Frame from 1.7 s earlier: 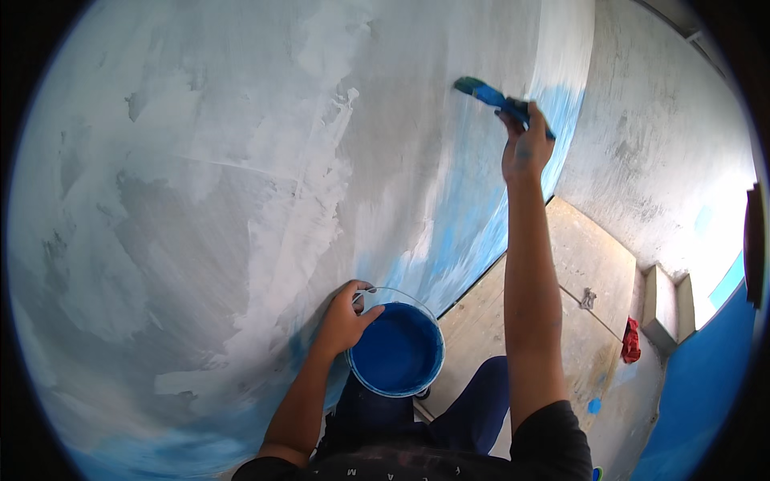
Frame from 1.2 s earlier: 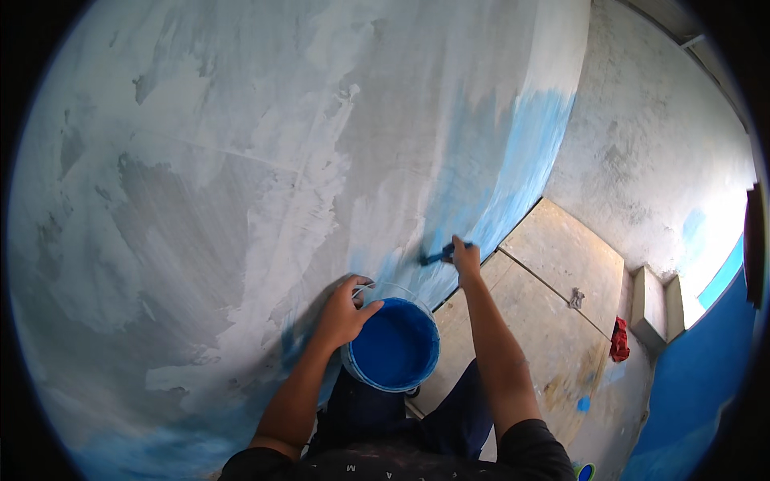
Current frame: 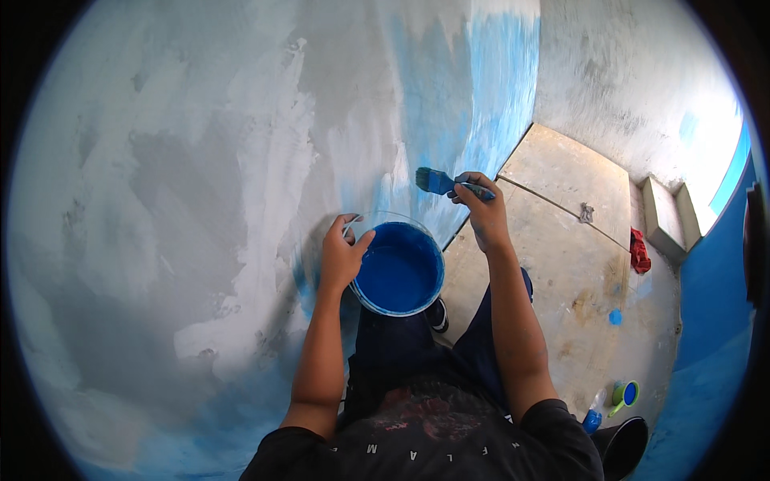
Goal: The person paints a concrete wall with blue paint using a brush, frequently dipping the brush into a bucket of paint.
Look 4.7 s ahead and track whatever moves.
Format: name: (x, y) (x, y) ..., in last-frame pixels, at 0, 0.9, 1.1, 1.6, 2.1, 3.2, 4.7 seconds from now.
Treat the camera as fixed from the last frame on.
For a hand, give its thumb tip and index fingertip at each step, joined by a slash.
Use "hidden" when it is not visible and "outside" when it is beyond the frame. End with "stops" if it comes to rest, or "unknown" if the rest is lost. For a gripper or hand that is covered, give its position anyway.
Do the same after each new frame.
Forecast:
left hand: (374, 232)/(360, 221) (374, 245)/(362, 231) (370, 242)/(358, 229) (372, 240)/(360, 225) (384, 240)/(373, 224) (382, 239)/(371, 226) (398, 208)/(379, 221)
right hand: (458, 184)/(456, 180) (396, 272)/(398, 257) (399, 267)/(403, 255) (425, 269)/(426, 255) (432, 268)/(435, 255) (455, 270)/(458, 267) (487, 81)/(481, 75)

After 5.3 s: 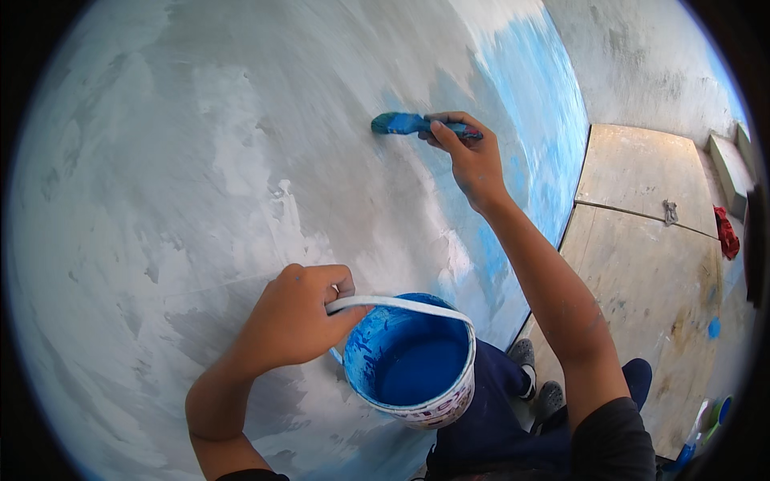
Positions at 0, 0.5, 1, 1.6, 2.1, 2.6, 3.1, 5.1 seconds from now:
left hand: (365, 310)/(342, 309) (350, 300)/(335, 299) (352, 302)/(350, 305) (360, 316)/(359, 317) (362, 321)/(363, 324) (364, 317)/(367, 319) (365, 318)/(364, 323) (365, 322)/(365, 327)
right hand: (438, 126)/(433, 126) (439, 154)/(434, 146) (456, 165)/(450, 164) (449, 161)/(441, 156) (442, 181)/(434, 178) (396, 160)/(391, 157) (417, 187)/(411, 189) (479, 249)/(476, 256)

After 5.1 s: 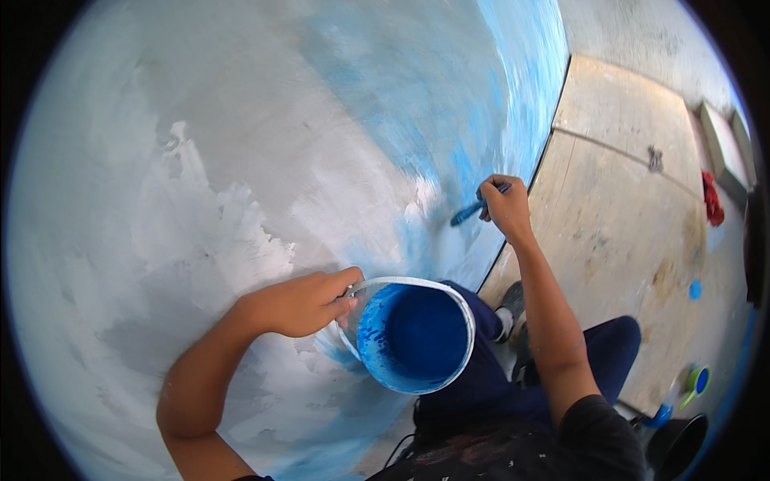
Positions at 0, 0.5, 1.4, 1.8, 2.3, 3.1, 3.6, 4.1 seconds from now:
left hand: (356, 300)/(354, 301) (367, 297)/(369, 297) (362, 301)/(363, 301) (368, 295)/(368, 298) (371, 295)/(370, 299) (363, 300)/(358, 303) (364, 298)/(360, 299) (377, 297)/(376, 293)
right hand: (483, 184)/(479, 192) outside (470, 142)/(457, 142) (489, 217)/(483, 219) (490, 201)/(479, 204) (477, 224)/(474, 218) (480, 154)/(476, 133) (495, 238)/(490, 236)

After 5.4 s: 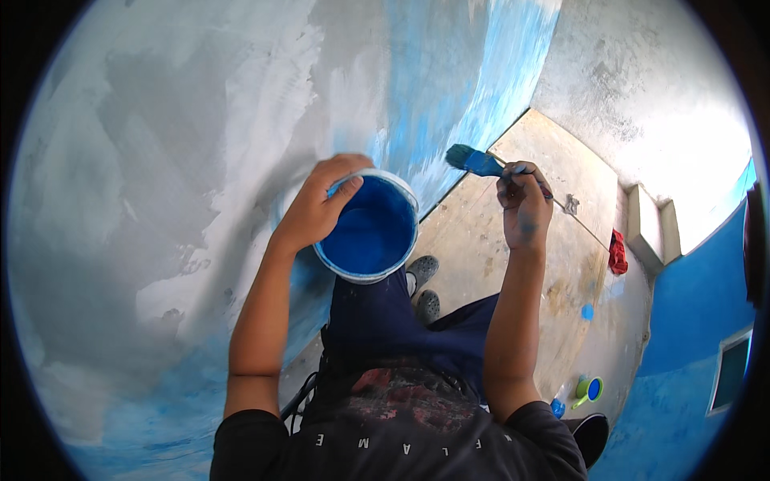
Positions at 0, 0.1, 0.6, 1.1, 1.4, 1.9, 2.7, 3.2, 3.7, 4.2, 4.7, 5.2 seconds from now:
left hand: (361, 182)/(369, 174) (353, 180)/(360, 169) (348, 222)/(339, 213) (356, 265)/(352, 258) (361, 277)/(358, 273) (370, 293)/(367, 289) (368, 284)/(365, 278) (341, 256)/(335, 250) (339, 254)/(332, 249) (354, 256)/(346, 252) (354, 254)/(346, 251) (336, 241)/(333, 226)
right hand: (516, 176)/(513, 170) (521, 183)/(519, 176) (506, 190)/(503, 182) (425, 193)/(415, 177) (433, 237)/(427, 232) (397, 242)/(396, 226) (417, 233)/(422, 221) (417, 248)/(419, 237) (409, 246)/(403, 234) (426, 238)/(425, 220) (423, 236)/(424, 219) (458, 143)/(462, 146)

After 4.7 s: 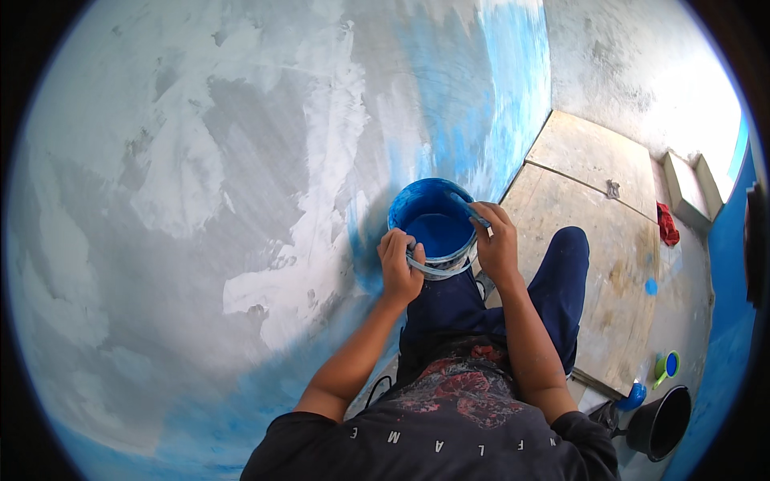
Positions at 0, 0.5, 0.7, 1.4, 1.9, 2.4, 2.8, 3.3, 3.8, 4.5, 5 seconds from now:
left hand: (421, 246)/(414, 245) (404, 230)/(400, 221) (404, 220)/(396, 214) (401, 222)/(393, 217) (399, 215)/(391, 211) (390, 208)/(384, 204) (404, 207)/(397, 204) (404, 208)/(397, 204) (406, 209)/(400, 204) (404, 213)/(394, 208) (406, 212)/(405, 210)
right hand: (477, 219)/(474, 203) (484, 132)/(488, 134) (471, 64)/(472, 65) (455, 30)/(451, 33) (446, 37)/(446, 48) (446, 29)/(441, 37) (441, 32)/(435, 36) (425, 51)/(425, 54) (437, 35)/(433, 36) (449, 95)/(449, 94) (437, 95)/(435, 95)

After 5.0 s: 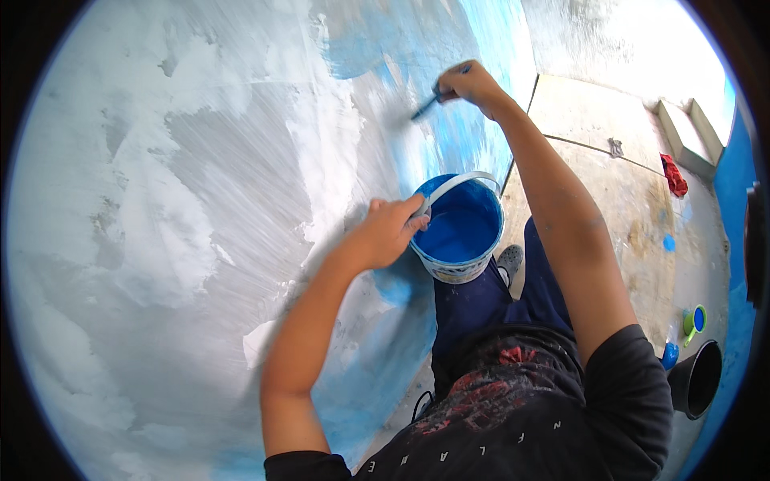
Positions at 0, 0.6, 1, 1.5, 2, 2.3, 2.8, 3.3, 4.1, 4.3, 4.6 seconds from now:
left hand: (424, 218)/(422, 216) (437, 251)/(432, 250) (444, 251)/(439, 254) (445, 251)/(440, 254) (443, 249)/(438, 250) (432, 253)/(428, 257) (446, 245)/(441, 248) (446, 246)/(441, 250) (453, 246)/(447, 251) (463, 254)/(452, 256) (481, 279)/(464, 268)
right hand: (432, 80)/(429, 81) (416, 105)/(411, 110) (408, 45)/(399, 47) (421, 104)/(419, 108) (466, 135)/(461, 138) (412, 48)/(409, 52) (463, 128)/(461, 132) (436, 37)/(426, 37) outside/(383, 3) (429, 81)/(420, 82) (457, 157)/(453, 162)

